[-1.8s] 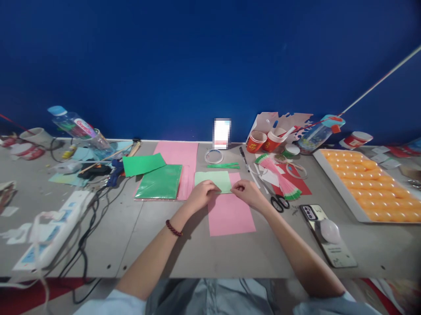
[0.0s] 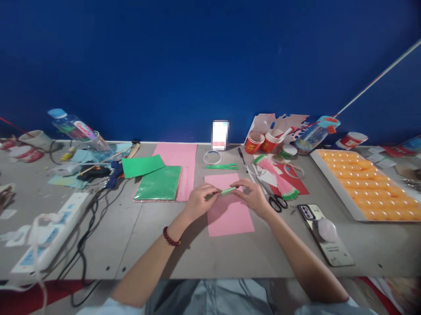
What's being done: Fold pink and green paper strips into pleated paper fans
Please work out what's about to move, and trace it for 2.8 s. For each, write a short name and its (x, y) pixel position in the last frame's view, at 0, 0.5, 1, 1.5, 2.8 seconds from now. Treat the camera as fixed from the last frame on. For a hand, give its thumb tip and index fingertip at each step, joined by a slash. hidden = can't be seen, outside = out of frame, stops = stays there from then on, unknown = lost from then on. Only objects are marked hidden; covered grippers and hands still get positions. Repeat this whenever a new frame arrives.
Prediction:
light green paper sheet: (222, 192) (225, 232) (227, 225) (221, 222) (220, 221)
left hand: (219, 194)/(222, 195) (227, 205)/(227, 205) (228, 201)/(229, 201) (227, 201)/(228, 202) (226, 200)/(223, 202)
right hand: (231, 190)/(230, 188) (229, 198)/(230, 199) (227, 197)/(228, 197) stops

